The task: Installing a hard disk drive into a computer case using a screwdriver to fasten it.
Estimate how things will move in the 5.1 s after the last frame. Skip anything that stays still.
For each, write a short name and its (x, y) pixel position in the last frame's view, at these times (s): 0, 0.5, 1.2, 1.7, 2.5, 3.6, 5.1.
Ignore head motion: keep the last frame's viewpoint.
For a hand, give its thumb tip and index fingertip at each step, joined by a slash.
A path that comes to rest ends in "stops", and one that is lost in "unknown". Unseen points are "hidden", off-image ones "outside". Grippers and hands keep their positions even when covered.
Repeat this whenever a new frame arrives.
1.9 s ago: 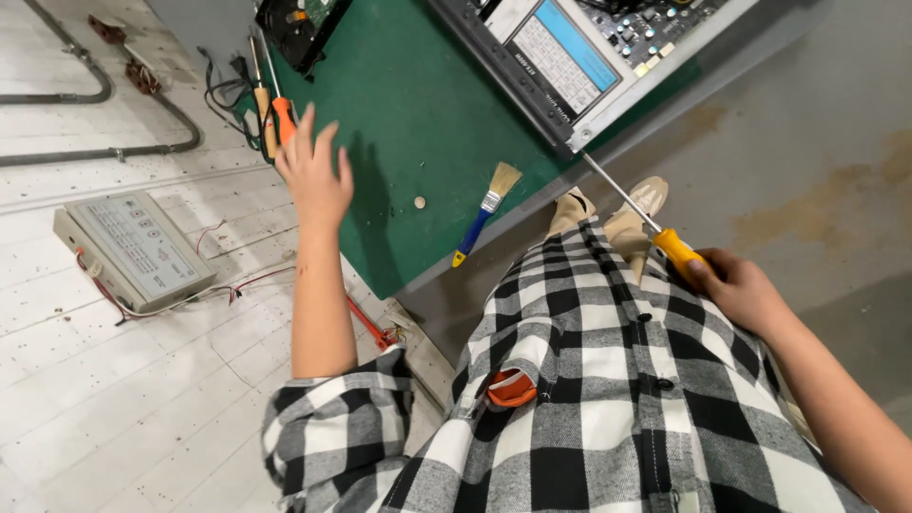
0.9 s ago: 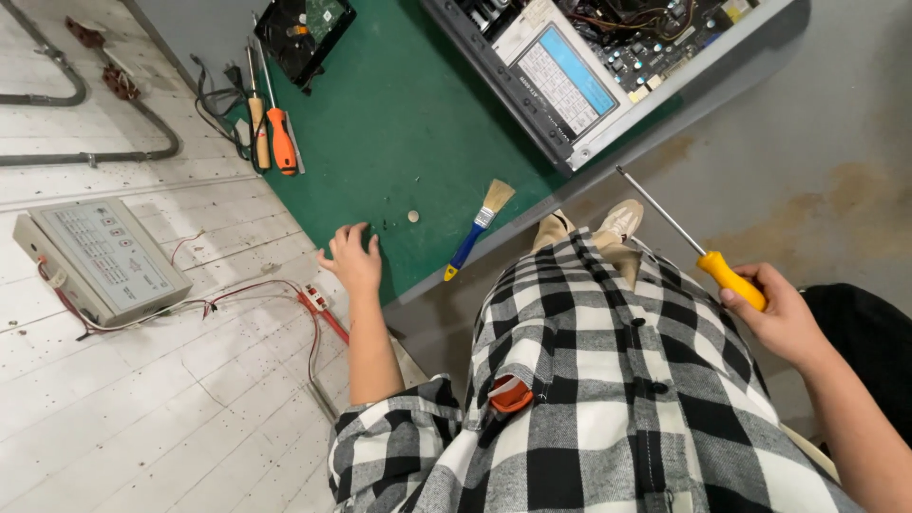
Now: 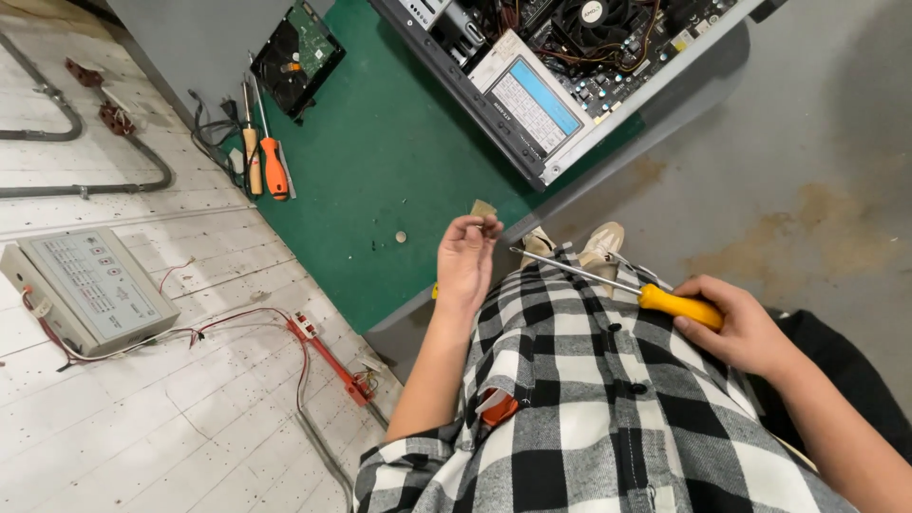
yellow-handled screwdriver: (641, 294) (631, 284) (644, 263) (632, 254) (610, 250) (617, 260) (631, 265)
small metal screw: (482, 224) (494, 225) (529, 204) (518, 199) (494, 206) (494, 212) (509, 215)
left hand: (476, 231)/(479, 225) (486, 226)/(493, 223) (433, 213)/(430, 210) (405, 221)/(403, 212) (445, 200)/(461, 198) (482, 210)/(498, 202) (499, 214)/(504, 207)
right hand: (677, 320)/(673, 302) (664, 312)/(662, 294) (677, 292)/(680, 275) (665, 280)/(671, 264) (645, 273)/(648, 257) (649, 288)/(651, 273) (665, 288)/(662, 273)

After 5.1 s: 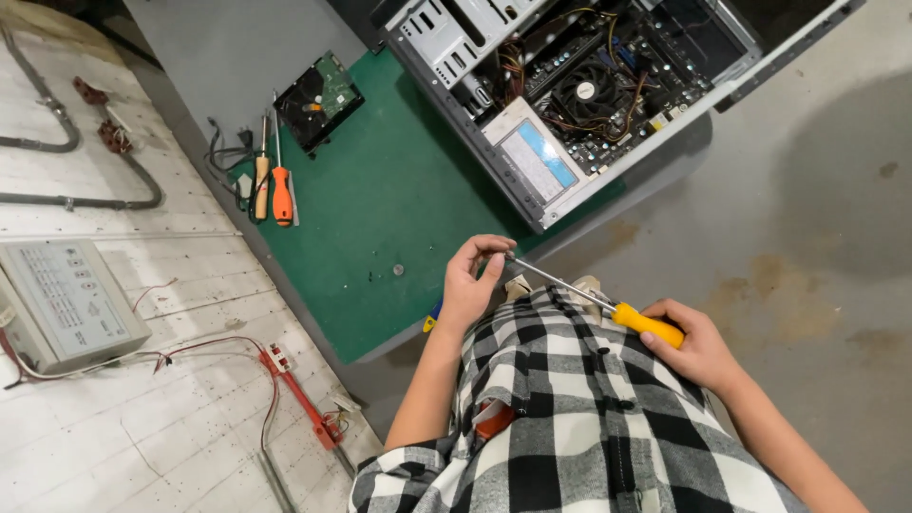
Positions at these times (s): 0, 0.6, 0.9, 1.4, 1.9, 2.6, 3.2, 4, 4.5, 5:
yellow-handled screwdriver: (614, 309) (653, 316) (662, 318) (634, 323) (642, 321) (633, 318) (636, 318) (639, 316) (685, 300) (668, 303)
small metal screw: (509, 255) (552, 235) (580, 218) (540, 238) (555, 229) (539, 234) (549, 227) hidden hidden hidden
left hand: (503, 252)/(507, 247) (551, 161)/(515, 108) (569, 115)/(513, 101) (562, 117)/(515, 105) (553, 146)/(511, 99) (542, 145)/(509, 105) (544, 139)/(515, 111) (541, 136)/(516, 113) (543, 132)/(511, 114) (542, 129)/(512, 116)
right hand: (644, 332)/(641, 318) (679, 346)/(683, 336) (683, 351)/(687, 344) (657, 351)/(661, 343) (665, 350)/(666, 343) (657, 344)/(657, 337) (657, 345)/(659, 337) (661, 350)/(668, 338) (738, 319)/(727, 322) (703, 331)/(703, 326)

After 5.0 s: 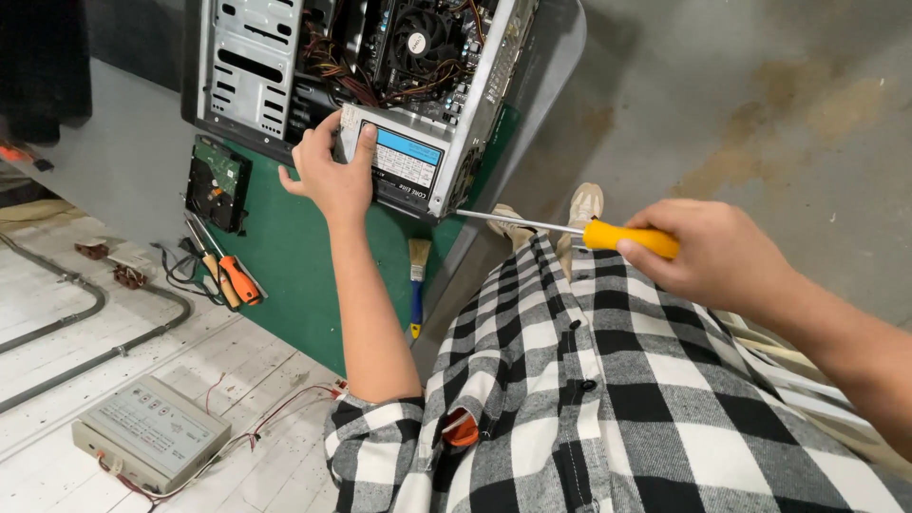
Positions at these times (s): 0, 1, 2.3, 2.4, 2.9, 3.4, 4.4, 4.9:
yellow-handled screwdriver: (584, 232) (585, 245) (581, 252) (579, 257) (570, 273) (548, 279) (596, 229) (592, 229)
left hand: (370, 124)/(349, 119) (371, 123)/(350, 118) (368, 124)/(350, 119) (367, 125)/(349, 118) (366, 123)/(350, 118) (367, 126)/(348, 118) (461, 208)/(447, 198) (460, 207)/(445, 197)
right hand: (627, 249)/(632, 238) (642, 227)/(630, 268) (651, 269)/(639, 265) (641, 250)/(617, 300) (603, 264)/(612, 317) (618, 292)/(612, 260) (690, 248)/(687, 226) (688, 257)/(684, 228)

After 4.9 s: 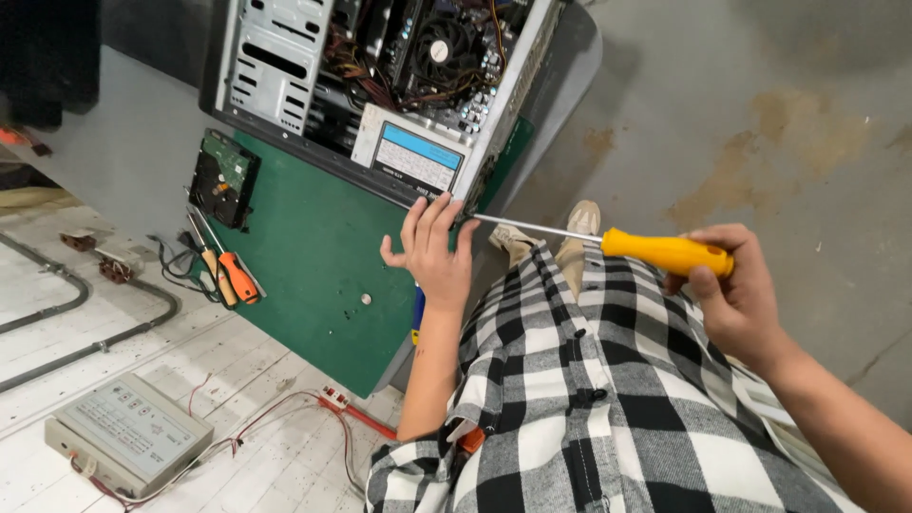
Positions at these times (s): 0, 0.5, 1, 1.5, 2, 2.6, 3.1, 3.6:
yellow-handled screwdriver: (603, 241) (599, 244) (596, 247) (595, 252) (600, 257) (595, 261) (588, 265) (596, 263)
left hand: (472, 214)/(458, 202) (466, 212)/(458, 204) (380, 126)/(366, 147) (377, 120)/(366, 150) (383, 119)/(369, 140) (383, 121)/(366, 143) (381, 119)/(365, 143) (385, 121)/(371, 148)
right hand: (697, 271)/(692, 243) (678, 281)/(678, 247) (652, 286)/(646, 239) (656, 280)/(649, 256) (658, 264)/(663, 297) (641, 272)/(655, 299) (617, 293)/(629, 275) (642, 292)/(643, 266)

